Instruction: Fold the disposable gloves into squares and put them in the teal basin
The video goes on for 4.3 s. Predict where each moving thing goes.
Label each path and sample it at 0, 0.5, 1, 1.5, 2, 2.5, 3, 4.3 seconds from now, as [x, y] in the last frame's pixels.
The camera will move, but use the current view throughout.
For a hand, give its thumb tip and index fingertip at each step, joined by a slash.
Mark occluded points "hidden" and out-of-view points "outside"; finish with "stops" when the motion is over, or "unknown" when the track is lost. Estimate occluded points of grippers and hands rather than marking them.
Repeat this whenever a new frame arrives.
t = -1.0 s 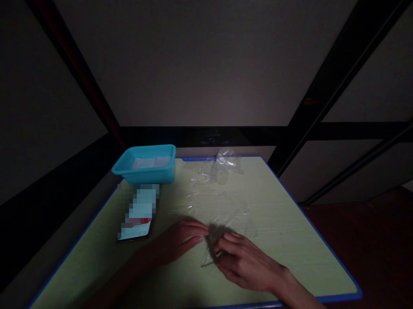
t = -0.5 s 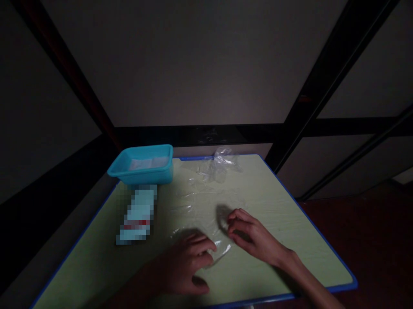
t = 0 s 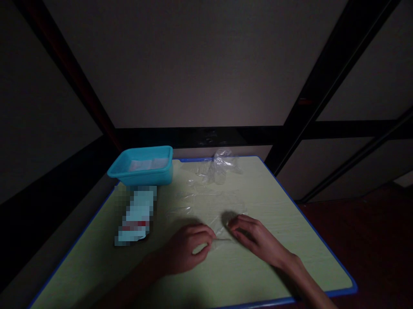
left hand: [209, 245]/[211, 254] [209, 216]/[213, 211] [217, 246]/[225, 226] [215, 252]/[226, 226] [214, 248]/[224, 218] [190, 182]/[191, 175] [195, 178]/[194, 175] [181, 202]/[184, 206]
right hand: [233, 231]/[230, 237] [232, 239]/[225, 240] [232, 257]/[222, 242] [233, 259]/[223, 241] [235, 196]/[231, 190] [238, 192]/[238, 188] [238, 191]/[237, 189] [233, 202]/[220, 196]

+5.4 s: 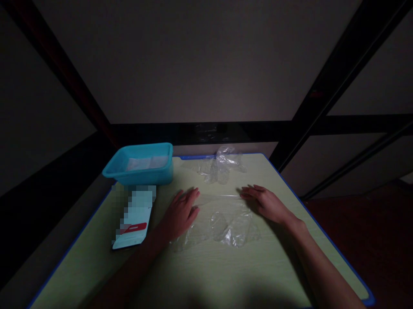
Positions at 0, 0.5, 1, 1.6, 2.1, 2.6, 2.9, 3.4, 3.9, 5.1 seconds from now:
clear disposable plastic glove: [213, 220] [213, 220] [214, 219] [213, 220] [218, 233] [214, 248] [215, 250] [206, 241] stops
left hand: [196, 208]/[201, 192] [198, 210]/[205, 194] [198, 212]/[206, 196] [187, 228]/[200, 212] [178, 227]/[187, 215] [186, 208]/[192, 194] [182, 231]/[189, 209] [183, 223]/[192, 206] [191, 261]/[204, 229] [190, 282]/[204, 240]
right hand: [256, 201]/[238, 194] [238, 205]/[222, 197] [256, 203]/[238, 199] [262, 203]/[240, 196] [273, 233]/[249, 221] [266, 263]/[248, 261] [242, 231]/[234, 224] [238, 228]/[221, 217] [237, 284]/[225, 265] [238, 304]/[240, 307]

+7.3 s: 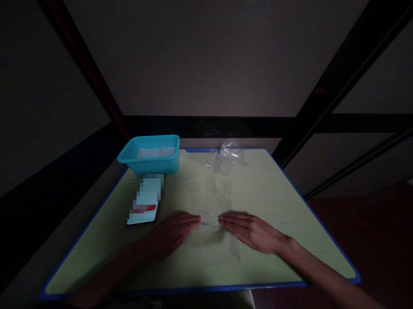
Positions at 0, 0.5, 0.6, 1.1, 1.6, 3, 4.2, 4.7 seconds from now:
clear disposable plastic glove: [211, 216] [211, 202] [210, 199] [210, 196] stops
left hand: [186, 231]/[203, 225] [194, 206]/[198, 212] [198, 202]/[199, 210] [198, 196]/[198, 204] [197, 193]/[190, 193] [207, 235]/[213, 206] [221, 236]/[228, 207] [219, 230]/[225, 210]
right hand: [231, 233]/[217, 224] [229, 214]/[229, 225] [228, 208]/[226, 218] [223, 196]/[226, 205] [230, 204]/[229, 186] [217, 242]/[212, 206] [226, 203]/[216, 191] [225, 183]/[224, 175]

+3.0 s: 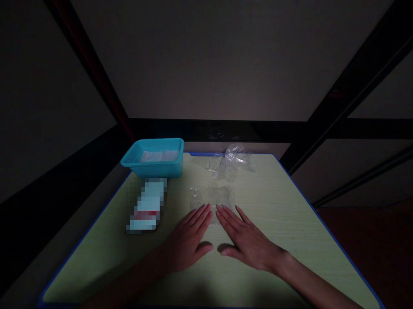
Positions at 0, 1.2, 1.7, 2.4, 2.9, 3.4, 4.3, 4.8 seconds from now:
left hand: [209, 246]/[216, 215] [224, 249]/[232, 217] [222, 241]/[229, 220] [228, 248]/[234, 228] [226, 250]/[230, 219] [225, 250]/[233, 219] [209, 241]/[216, 213] [212, 241]/[221, 214]
right hand: [219, 255]/[215, 215] [230, 212]/[220, 198] [229, 190]/[229, 181] [230, 191]/[226, 179] [229, 201]/[220, 192] [228, 217]/[221, 194] [243, 214]/[236, 204] [241, 211]/[234, 213]

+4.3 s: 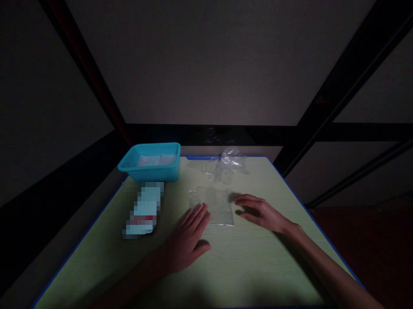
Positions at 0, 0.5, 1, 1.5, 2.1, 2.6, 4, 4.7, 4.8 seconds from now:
clear disposable plastic glove: [211, 206] [212, 207] [210, 206] [210, 207] [211, 205] [211, 203] [213, 231] [208, 228] [207, 227]
left hand: [207, 244]/[213, 216] [209, 243]/[218, 217] [187, 238]/[194, 232] [186, 233]/[191, 229] [198, 219]/[203, 219] [194, 214]/[199, 218] [203, 207]/[197, 210] [208, 198]/[206, 200] [212, 198]/[211, 199]
right hand: [239, 215]/[232, 206] [237, 212]/[230, 215] [240, 244]/[231, 233] [237, 251]/[227, 235] [232, 226]/[226, 225] [232, 217]/[229, 221] [231, 211]/[231, 205] [231, 228]/[236, 223] [232, 234]/[237, 228]

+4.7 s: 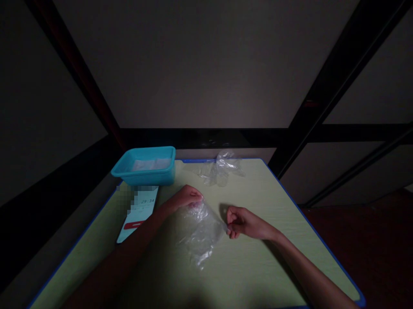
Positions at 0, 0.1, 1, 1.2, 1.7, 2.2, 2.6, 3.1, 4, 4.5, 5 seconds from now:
clear disposable plastic glove: [203, 231] [202, 230] [207, 225] [207, 225] [206, 224] [206, 225] [206, 225] [206, 224] [206, 220] stops
left hand: [203, 201]/[202, 203] [207, 200]/[206, 202] [187, 218]/[194, 216] [183, 217]/[190, 215] [190, 228]/[197, 229] [194, 234]/[202, 237] [196, 233]/[202, 236] [200, 244]/[203, 237] [195, 237]/[203, 233] [195, 233]/[200, 237] [192, 234]/[200, 233]
right hand: [225, 231]/[230, 225] [227, 237]/[231, 230] [225, 243]/[215, 210] [226, 244]/[216, 210] [230, 249]/[225, 245] [230, 243]/[225, 245] [233, 242]/[226, 243] [231, 243]/[228, 248] [231, 241]/[220, 227] [228, 233]/[216, 222] [227, 227]/[216, 226]

